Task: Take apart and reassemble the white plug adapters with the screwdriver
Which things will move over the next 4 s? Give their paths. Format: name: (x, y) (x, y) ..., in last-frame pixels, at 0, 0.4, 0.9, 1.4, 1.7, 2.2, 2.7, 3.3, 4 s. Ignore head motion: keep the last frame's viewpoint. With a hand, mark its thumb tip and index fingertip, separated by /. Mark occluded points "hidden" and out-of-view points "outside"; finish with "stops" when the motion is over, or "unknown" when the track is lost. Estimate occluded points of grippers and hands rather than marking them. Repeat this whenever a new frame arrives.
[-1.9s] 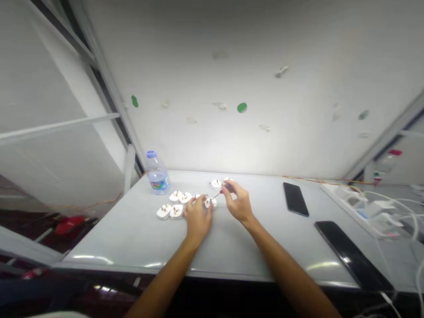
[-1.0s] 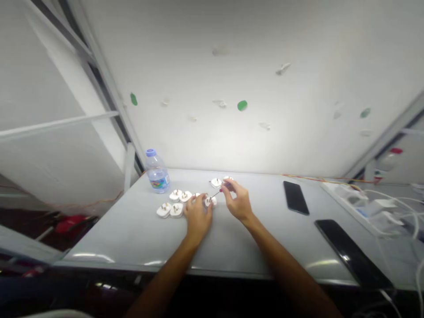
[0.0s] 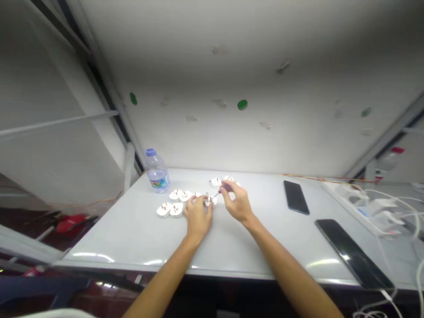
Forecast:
small screwdriver with dark red handle: (224, 188) (223, 189) (224, 188) (219, 188) (217, 188) (214, 188) stops
right hand: (222, 190)/(220, 183) (221, 190)/(219, 183) (223, 189)/(220, 182) (217, 189)/(212, 181) (214, 189)/(209, 181) (214, 188)/(207, 179) (214, 189)/(207, 178) (214, 189)/(206, 182) (212, 190)/(207, 186)

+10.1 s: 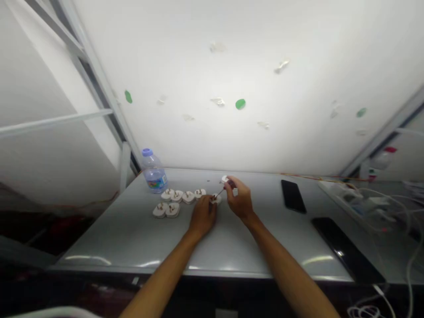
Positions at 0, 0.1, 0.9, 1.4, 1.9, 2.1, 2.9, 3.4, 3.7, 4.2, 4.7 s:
small screwdriver with dark red handle: (227, 185) (227, 185) (221, 186) (220, 187) (218, 187) (218, 187) (221, 188) (238, 177) (251, 176) (235, 179) (229, 180)
white plug adapter: hidden hidden hidden hidden hidden hidden hidden (233, 184) (233, 184) (222, 192) (222, 192)
left hand: (215, 203)/(216, 199) (215, 203)/(216, 199) (215, 203)/(216, 199) (215, 203)/(216, 199) (215, 203)/(217, 199) (215, 203)/(217, 199) (215, 203)/(217, 199) (215, 201)/(214, 197) (216, 199)/(216, 190) (222, 201)/(223, 195) (220, 201)/(221, 197)
right hand: (227, 185)/(225, 178) (227, 185)/(225, 178) (222, 188)/(217, 176) (219, 187)/(214, 176) (219, 187)/(213, 175) (219, 187)/(212, 174) (221, 189)/(213, 177) (235, 178)/(234, 170) (248, 174)/(248, 168) (233, 179)/(232, 173) (228, 181)/(225, 175)

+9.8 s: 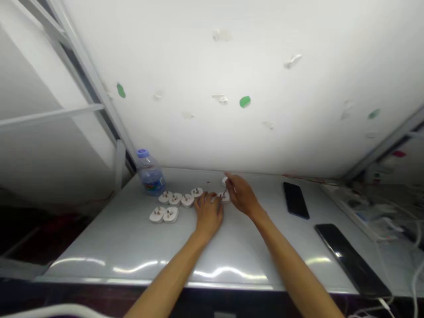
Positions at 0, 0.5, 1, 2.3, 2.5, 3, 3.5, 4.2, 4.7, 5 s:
small screwdriver with dark red handle: (227, 185) (226, 185) (226, 185) (244, 180) (246, 180) (233, 182) (215, 176) (218, 177) (231, 185) (230, 185)
white plug adapter: (224, 196) (224, 196) (224, 197) (211, 195) (205, 190) stops
white plug adapter: (225, 180) (225, 180) (225, 180) (225, 180) (225, 180) (219, 193) (217, 196) stops
tiny dark screw: (208, 182) (208, 182) (208, 182) (208, 182) (208, 182) (208, 182) (208, 181) (210, 183) (217, 192) hidden
left hand: (219, 205)/(222, 199) (219, 205)/(222, 199) (219, 205)/(222, 199) (212, 199)/(210, 196) (205, 196)/(203, 192) (221, 201)/(218, 192) (214, 201)/(216, 199) (215, 201)/(215, 200) (214, 201)/(215, 199) (214, 201)/(215, 196)
right hand: (228, 183)/(222, 174) (225, 184)/(220, 174) (226, 185)/(220, 173) (240, 180)/(240, 175) (244, 178)/(242, 174) (230, 181)/(229, 176) (213, 175)/(212, 170) (216, 177)/(215, 171) (230, 183)/(229, 178) (229, 184)/(228, 179)

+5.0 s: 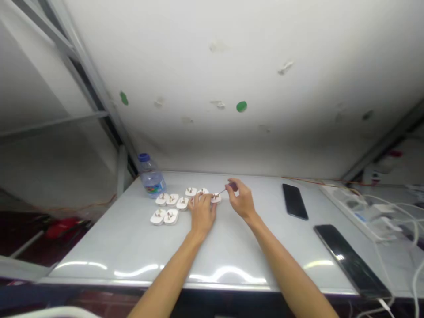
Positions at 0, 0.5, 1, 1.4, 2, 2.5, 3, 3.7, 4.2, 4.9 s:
small screwdriver with dark red handle: (229, 187) (230, 188) (231, 187) (232, 187) (232, 187) (231, 188) (229, 189) (218, 186) stops
right hand: (228, 186)/(227, 181) (228, 185)/(227, 181) (229, 185)/(228, 181) (229, 184)/(229, 180) (230, 185)/(229, 181) (229, 186)/(228, 181) (227, 187)/(225, 182) (217, 184)/(212, 172) (215, 184)/(210, 176) (217, 185)/(212, 176)

